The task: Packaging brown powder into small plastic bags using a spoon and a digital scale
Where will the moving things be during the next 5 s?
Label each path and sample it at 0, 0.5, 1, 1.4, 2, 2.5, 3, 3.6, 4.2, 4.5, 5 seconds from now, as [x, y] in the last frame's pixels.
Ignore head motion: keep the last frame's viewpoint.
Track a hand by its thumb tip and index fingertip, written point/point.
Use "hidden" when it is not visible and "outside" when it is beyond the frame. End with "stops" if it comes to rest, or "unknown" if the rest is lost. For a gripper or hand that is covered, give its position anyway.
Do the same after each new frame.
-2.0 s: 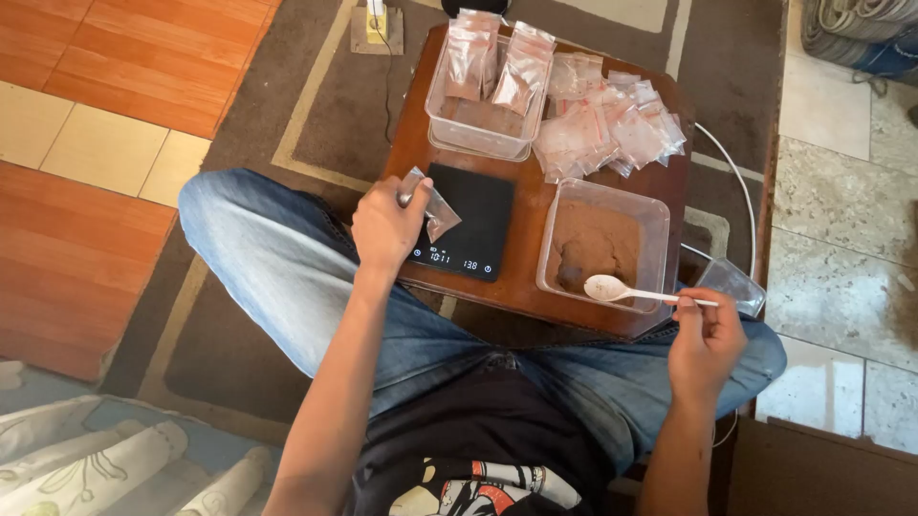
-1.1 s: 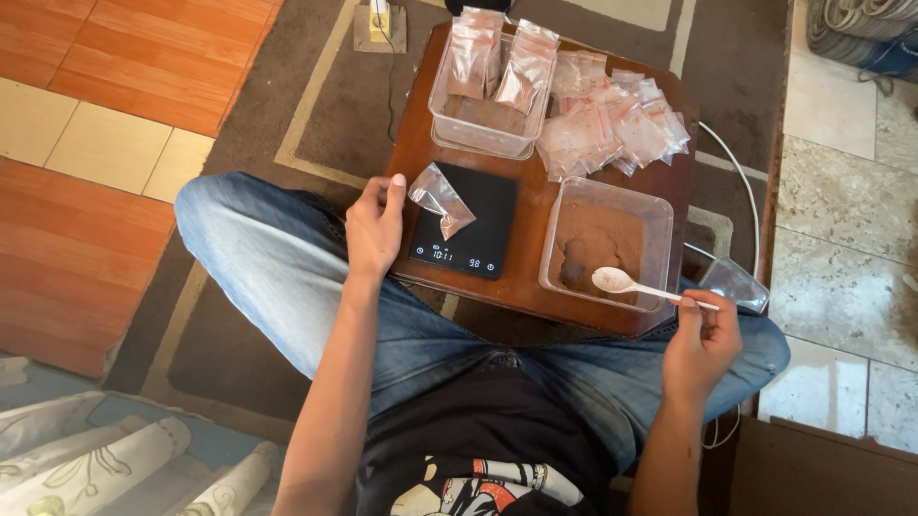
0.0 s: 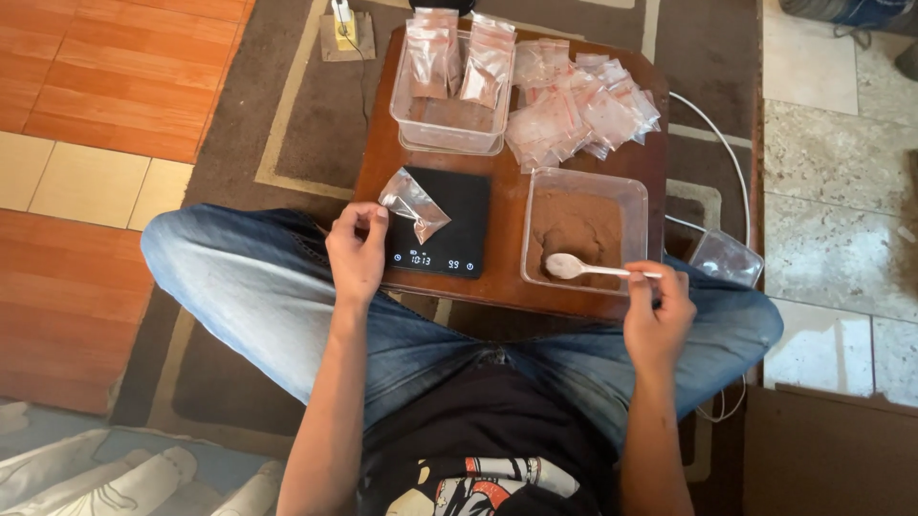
white plastic spoon: [598, 269] [605, 268] [666, 248] [648, 255] [694, 249] [692, 235] [628, 263] [631, 269] [601, 272] stops
small zip bag of brown powder: [415, 205] [416, 203] [473, 212] [488, 259] [566, 238] [523, 223] [446, 203] [456, 219] [460, 219] [462, 215] [446, 174]
left hand: [382, 207]/[383, 213] [387, 198]/[388, 203] [456, 211]/[457, 214] [460, 220]/[469, 225] [584, 260]/[562, 235] [545, 240]/[513, 220] [461, 224]/[450, 192] [456, 229]/[456, 197] [467, 236]/[470, 202] [468, 243]/[473, 201] [436, 162]/[435, 159]
right hand: [637, 274]/[628, 270] [651, 276]/[641, 271] [730, 270]/[722, 263] [708, 273]/[702, 267] [777, 271]/[763, 262] [766, 260]/[759, 254] [671, 274]/[662, 267] [677, 283]/[669, 277] [665, 286]/[682, 270] [679, 307]/[692, 293] [672, 307]/[677, 297]

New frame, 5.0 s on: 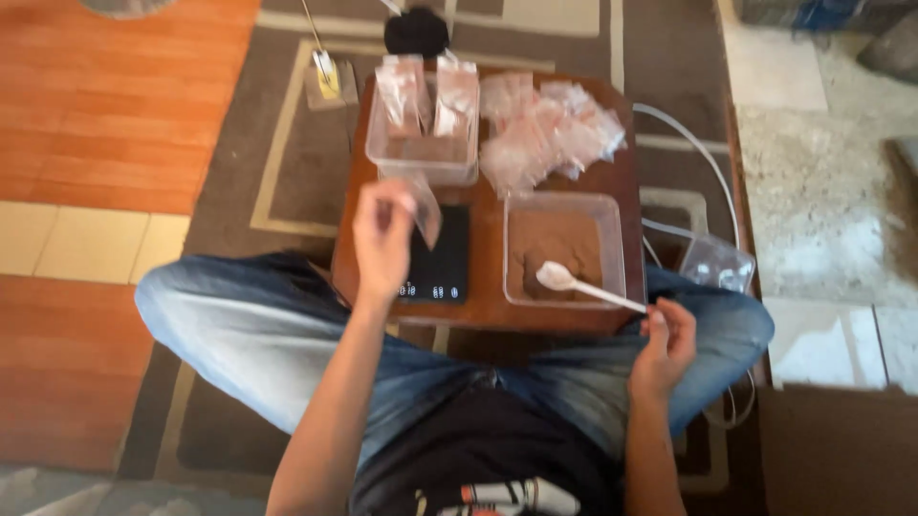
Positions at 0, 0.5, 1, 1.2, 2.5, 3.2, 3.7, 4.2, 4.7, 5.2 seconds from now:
small zip bag of brown powder: [419, 206] [425, 103] [453, 113] stops
small clear zip bag: hidden hidden hidden hidden hidden [546, 130] [407, 325] [439, 355] [474, 370] [498, 353]
left hand: [408, 196]/[406, 193] [409, 73]/[412, 83] [452, 112]/[452, 105] [459, 108]/[461, 88] [527, 146]/[544, 121] [561, 133]/[545, 78] [363, 303]/[364, 261] [411, 331]/[428, 295] [456, 349]/[482, 321] [500, 377]/[503, 322]
right hand: [659, 315]/[662, 305] [653, 311]/[652, 303] [647, 312]/[640, 307] [647, 312]/[639, 306] [648, 308]/[639, 302] [643, 305]/[636, 298] [655, 317]/[661, 303] [665, 330]/[673, 323] [555, 358]/[552, 345] [534, 369]/[537, 351]

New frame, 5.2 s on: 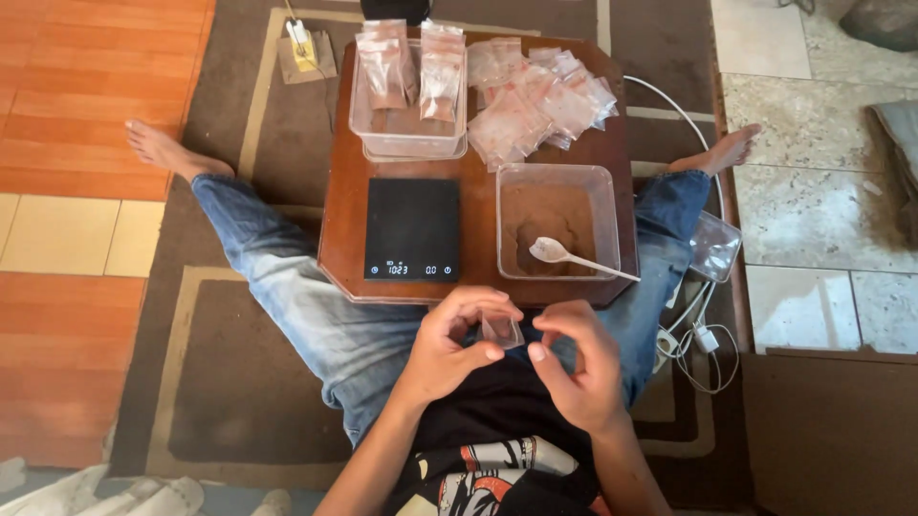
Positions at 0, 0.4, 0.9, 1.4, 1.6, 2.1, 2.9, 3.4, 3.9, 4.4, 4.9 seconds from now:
white plastic spoon: [579, 261] [579, 261] [579, 261] [579, 261] [576, 263] [562, 250] [615, 237] [591, 234] [597, 236] [585, 250] [614, 232]
small clear zip bag: [499, 330] [498, 338] [512, 335] [491, 339] [482, 339] [482, 320] [526, 229] [530, 237] [469, 219] [488, 238] [527, 227]
left hand: [503, 353]/[502, 298] [528, 372]/[522, 308] [542, 359]/[534, 312] [517, 361]/[500, 308] [502, 351]/[493, 308] [507, 344]/[490, 293] [531, 257]/[539, 197] [538, 265]/[549, 210] [495, 234]/[456, 184] [512, 263]/[490, 201] [541, 250]/[538, 191]
right hand: [535, 344]/[537, 326] [540, 360]/[514, 344] [533, 341]/[535, 342] [648, 287]/[665, 278] [617, 276]/[623, 277] [582, 254]/[575, 253] [674, 237]/[654, 240] [628, 228]/[612, 231] [636, 233]/[621, 234] [638, 248]/[620, 245] [664, 249]/[646, 245]

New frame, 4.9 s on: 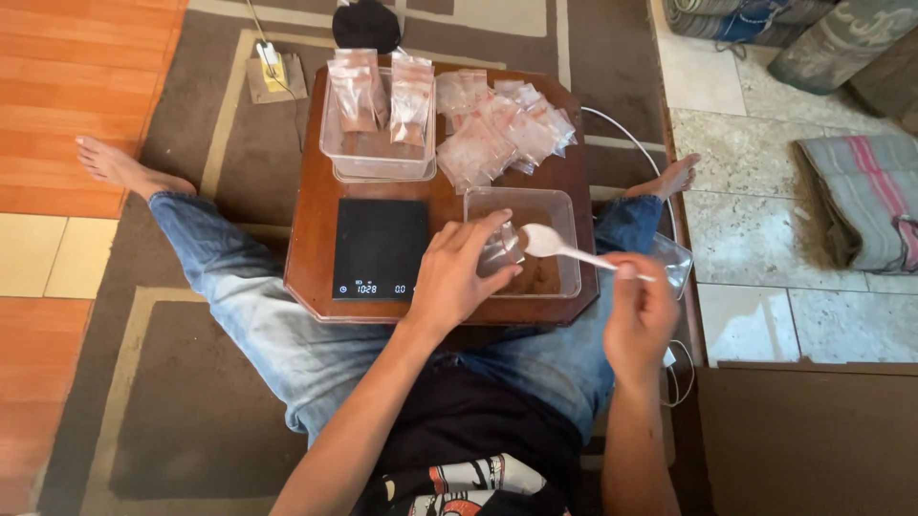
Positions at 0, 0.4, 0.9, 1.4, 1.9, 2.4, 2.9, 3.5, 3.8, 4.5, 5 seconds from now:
white plastic spoon: [579, 254] [578, 253] [538, 270] [599, 248] [568, 257] [536, 279] [606, 251] [534, 266] [537, 278] [579, 257] [529, 266]
small clear zip bag: [499, 248] [479, 237] [471, 241] [493, 250] [490, 240] [460, 237] [504, 245] [450, 231] [455, 239] [511, 253] [442, 231]
left hand: [512, 270]/[509, 214] [502, 258]/[469, 202] [494, 265]/[470, 206] [502, 271]/[504, 221] [514, 264]/[496, 217] [481, 255]/[452, 201] [516, 265]/[512, 217] [465, 250]/[430, 195] [471, 257]/[447, 205] [520, 265]/[527, 216] [458, 245]/[425, 198]
right hand: [625, 269]/[609, 265] [622, 263]/[607, 260] [571, 272]/[561, 267] [649, 272]/[631, 266] [604, 269]/[596, 262] [574, 276]/[560, 277] [655, 275]/[635, 270] [557, 280]/[549, 269] [572, 276]/[558, 275] [617, 280]/[605, 267] [554, 280]/[542, 275]

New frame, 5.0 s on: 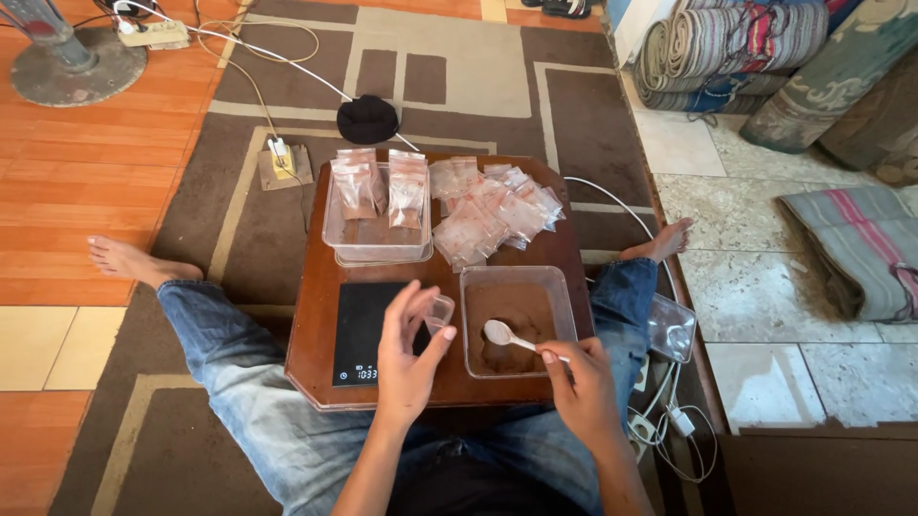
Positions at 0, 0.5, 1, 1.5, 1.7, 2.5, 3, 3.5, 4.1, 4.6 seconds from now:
white plastic spoon: [522, 343] [572, 339] [574, 325] [538, 345] [525, 355] [594, 320] [544, 340] [529, 355] [570, 321] [525, 343]
small clear zip bag: [433, 315] [476, 328] [503, 325] [499, 303] [496, 303] [516, 312] [479, 295] [468, 314] [505, 313] [461, 300]
left hand: [449, 328]/[417, 284] [494, 349]/[481, 292] [512, 340]/[508, 288] [523, 321]/[497, 260] [523, 320]/[497, 261] [522, 332]/[527, 276] [498, 315]/[469, 252] [486, 331]/[469, 270] [512, 330]/[518, 275] [481, 319]/[459, 263]
right hand: [547, 356]/[536, 350] [622, 344]/[602, 342] [621, 347]/[604, 338] [561, 344]/[551, 344] [550, 352]/[539, 352] [641, 345]/[625, 339] [575, 349]/[568, 345] [571, 345]/[554, 351] [609, 342]/[600, 338] [553, 347]/[543, 344]

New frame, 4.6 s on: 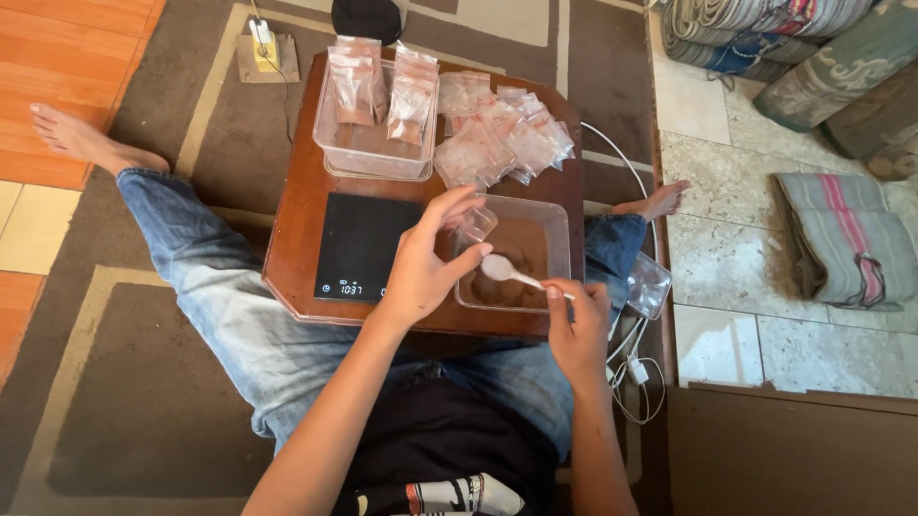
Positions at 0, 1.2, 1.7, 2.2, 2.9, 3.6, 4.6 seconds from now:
white plastic spoon: [525, 280] [600, 266] [520, 295] [572, 285] [616, 271] [530, 293] [556, 270]
small clear zip bag: [472, 225] [519, 250] [505, 236] [510, 242] [524, 256] [463, 233] [496, 233]
left hand: [490, 248]/[476, 184] [519, 268]/[540, 217] [515, 261]/[520, 200] [518, 270]/[527, 209] [525, 273]/[544, 219] [488, 250]/[462, 185] [511, 258]/[508, 193]
right hand: [554, 287]/[543, 283] [645, 298]/[631, 292] [547, 291]/[536, 292] [617, 295]/[601, 294] [666, 300]/[651, 296] [575, 284]/[558, 288] [590, 280]/[580, 277]

